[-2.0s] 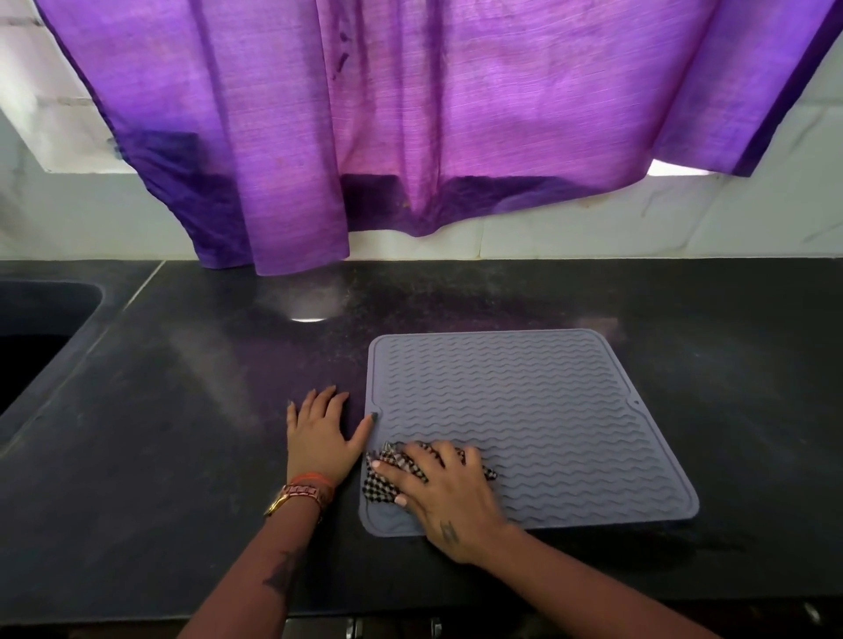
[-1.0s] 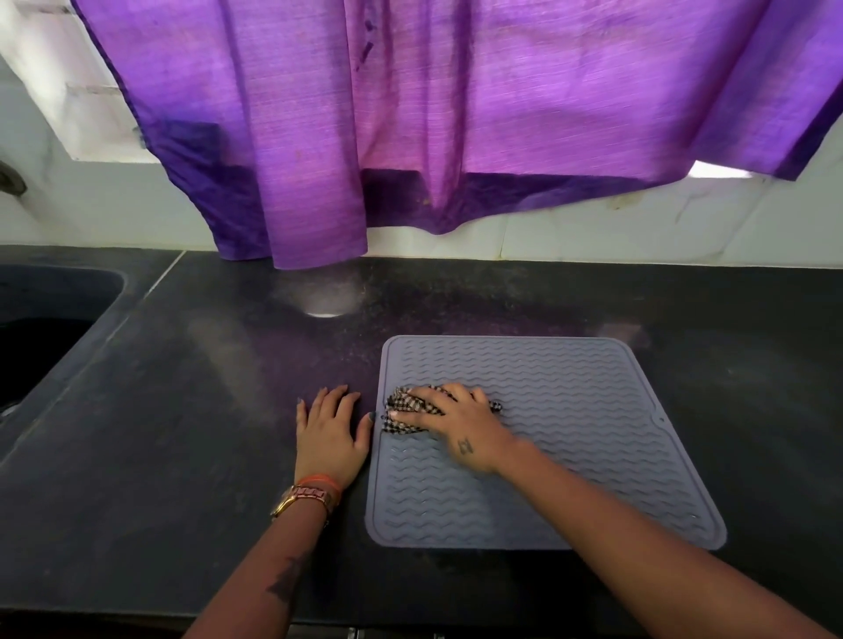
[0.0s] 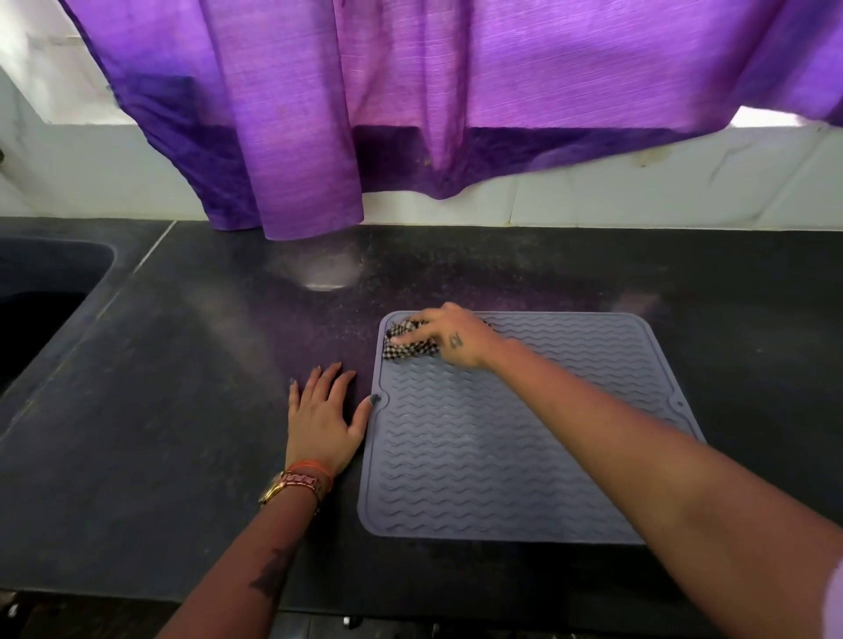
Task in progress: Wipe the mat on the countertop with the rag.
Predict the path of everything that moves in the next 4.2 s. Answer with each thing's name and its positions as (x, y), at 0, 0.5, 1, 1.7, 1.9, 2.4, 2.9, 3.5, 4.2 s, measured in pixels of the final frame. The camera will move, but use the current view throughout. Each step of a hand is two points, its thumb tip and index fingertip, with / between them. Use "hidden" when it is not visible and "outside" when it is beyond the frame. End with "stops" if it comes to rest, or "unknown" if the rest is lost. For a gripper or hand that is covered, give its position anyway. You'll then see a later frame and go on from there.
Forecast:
black and white checkered rag: (414, 339) (436, 305) (471, 323) (478, 351) (483, 365) (484, 407) (478, 437) (480, 469) (532, 527)
right hand: (449, 337)/(395, 331) (470, 319)/(421, 304) (517, 338)/(461, 314) (518, 374)/(457, 353) (523, 376)/(467, 364) (530, 423)/(468, 409) (526, 466)/(461, 451) (523, 483)/(467, 479) (582, 551)/(532, 548)

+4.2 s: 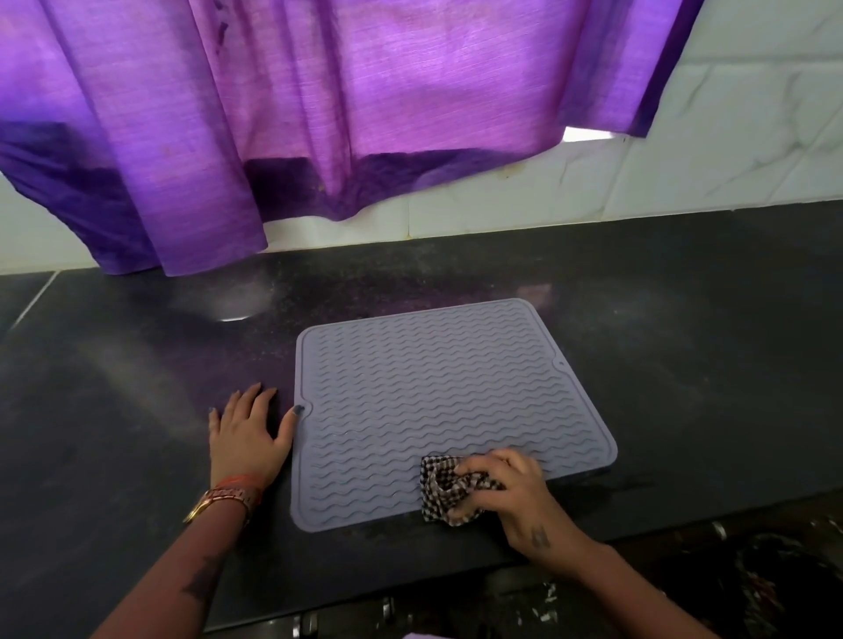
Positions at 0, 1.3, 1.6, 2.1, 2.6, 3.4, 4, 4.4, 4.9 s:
black and white checkered rag: (454, 489) (490, 404) (487, 379) (474, 368) (469, 352) (456, 326) (468, 313) (490, 304) (518, 305)
right hand: (499, 499)/(455, 506) (522, 425)/(484, 423) (521, 393)/(484, 390) (472, 373)/(463, 351) (474, 360)/(459, 344) (486, 337)/(443, 315) (500, 311)/(455, 307) (514, 313)/(481, 297) (542, 312)/(510, 297)

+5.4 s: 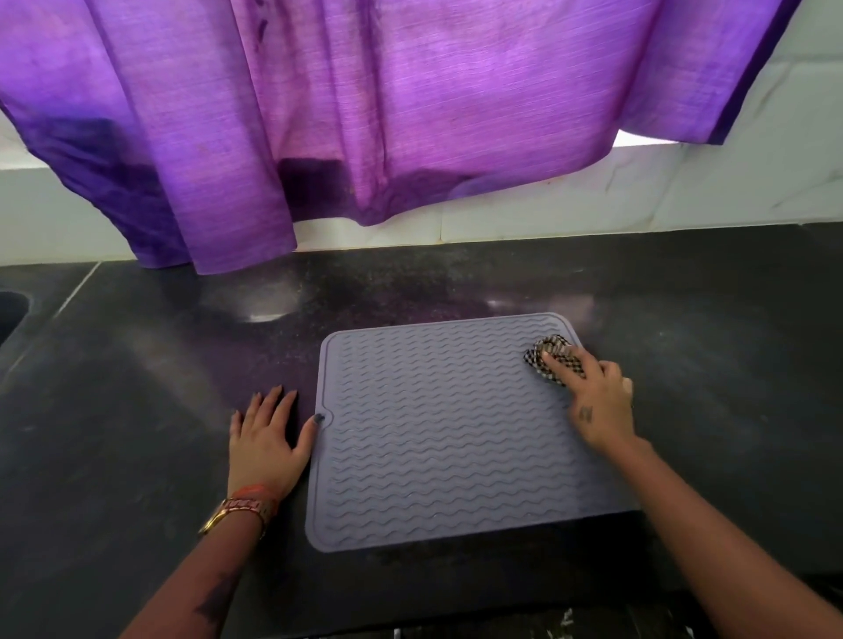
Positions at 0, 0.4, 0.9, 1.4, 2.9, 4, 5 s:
black and white checkered rag: (555, 358) (572, 383) (576, 413) (589, 447) (552, 510) (471, 524) (316, 518)
right hand: (581, 390)/(548, 351) (603, 415)/(566, 377) (609, 453)/(571, 415) (634, 476)/(584, 460) (582, 537)/(564, 528) (502, 533)/(477, 525) (348, 524)/(311, 511)

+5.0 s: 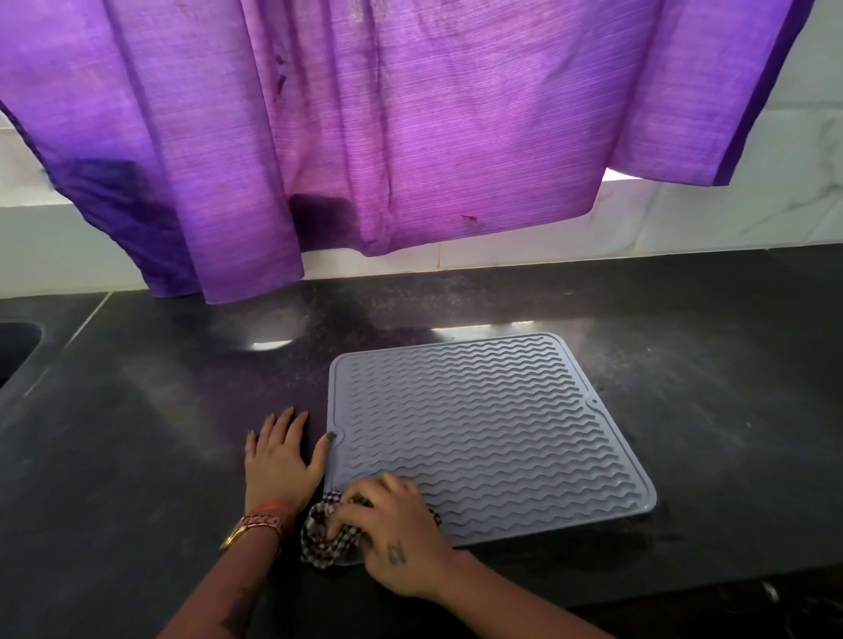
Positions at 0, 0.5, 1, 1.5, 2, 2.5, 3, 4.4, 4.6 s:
black and white checkered rag: (333, 530) (399, 520) (518, 491) (627, 450) (639, 470) (635, 476) (636, 479) (565, 461) (594, 453)
right hand: (364, 535)/(329, 522) (433, 542)/(395, 527) (552, 527)/(521, 505) (652, 499)/(627, 453) (652, 501)/(615, 450) (654, 533)/(616, 480) (648, 544)/(612, 476) (598, 513)/(567, 462) (615, 491)/(598, 449)

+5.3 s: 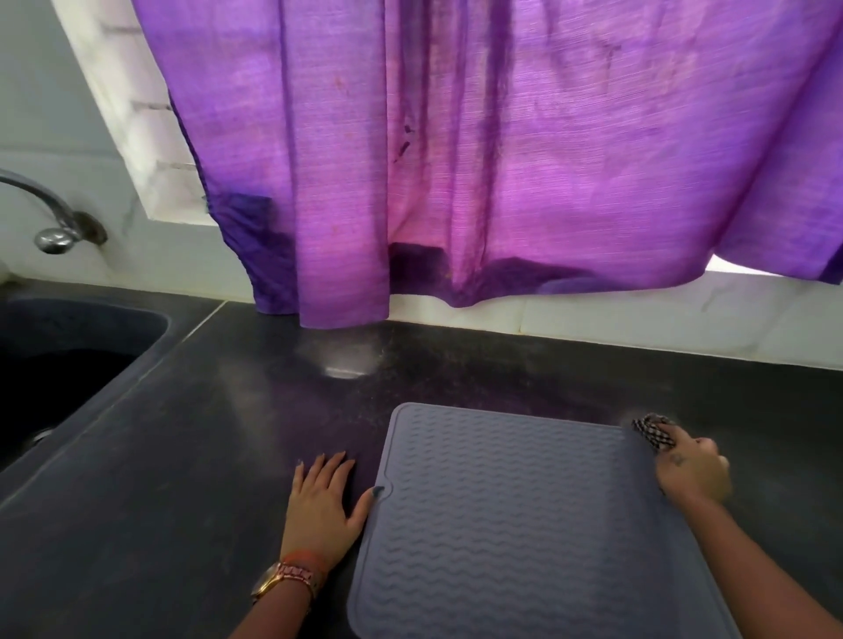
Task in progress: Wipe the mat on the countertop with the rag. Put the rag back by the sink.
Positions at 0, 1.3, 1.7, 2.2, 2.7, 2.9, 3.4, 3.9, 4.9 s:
black and white checkered rag: (655, 431) (368, 598) (676, 633) (592, 503) (377, 431) (289, 440) (99, 450) outside outside
left hand: (375, 484)/(355, 459) (349, 476)/(348, 454) (374, 497)/(370, 469) (407, 461)/(392, 426) (350, 419)/(366, 429) (276, 437)/(281, 412) (72, 470)/(65, 428) outside outside
right hand: (669, 453)/(663, 429) outside outside (599, 496)/(595, 481) (398, 405)/(377, 399) (311, 411)/(293, 410) (145, 435)/(149, 422) outside outside

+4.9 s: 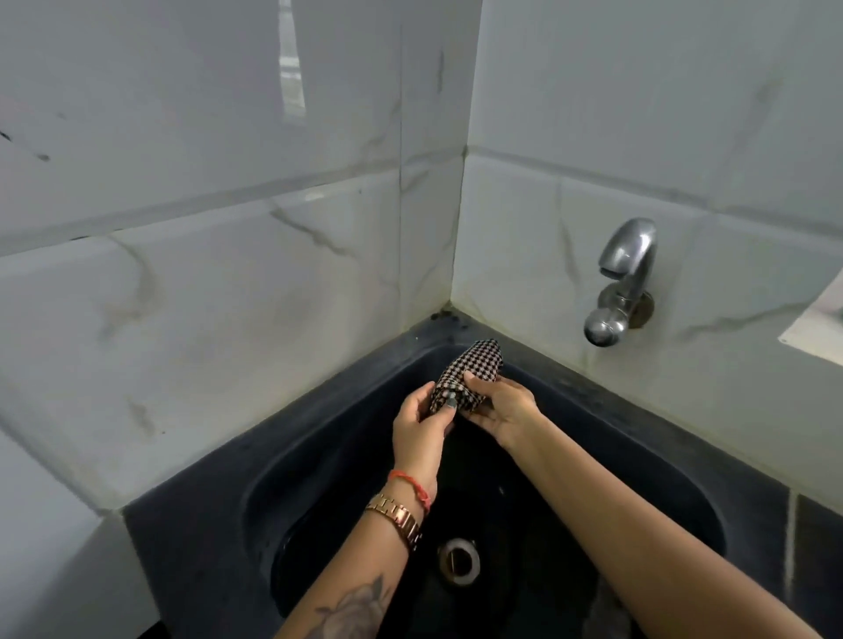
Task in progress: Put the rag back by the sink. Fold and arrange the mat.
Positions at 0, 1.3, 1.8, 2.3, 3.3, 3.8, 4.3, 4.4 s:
black and white checkered rag: (466, 375) (441, 322) (441, 322) (441, 322) hidden hidden hidden hidden
left hand: (451, 404)/(439, 379) (470, 345)/(451, 337) outside unknown
right hand: (457, 377)/(476, 375) (519, 341)/(499, 349) outside unknown

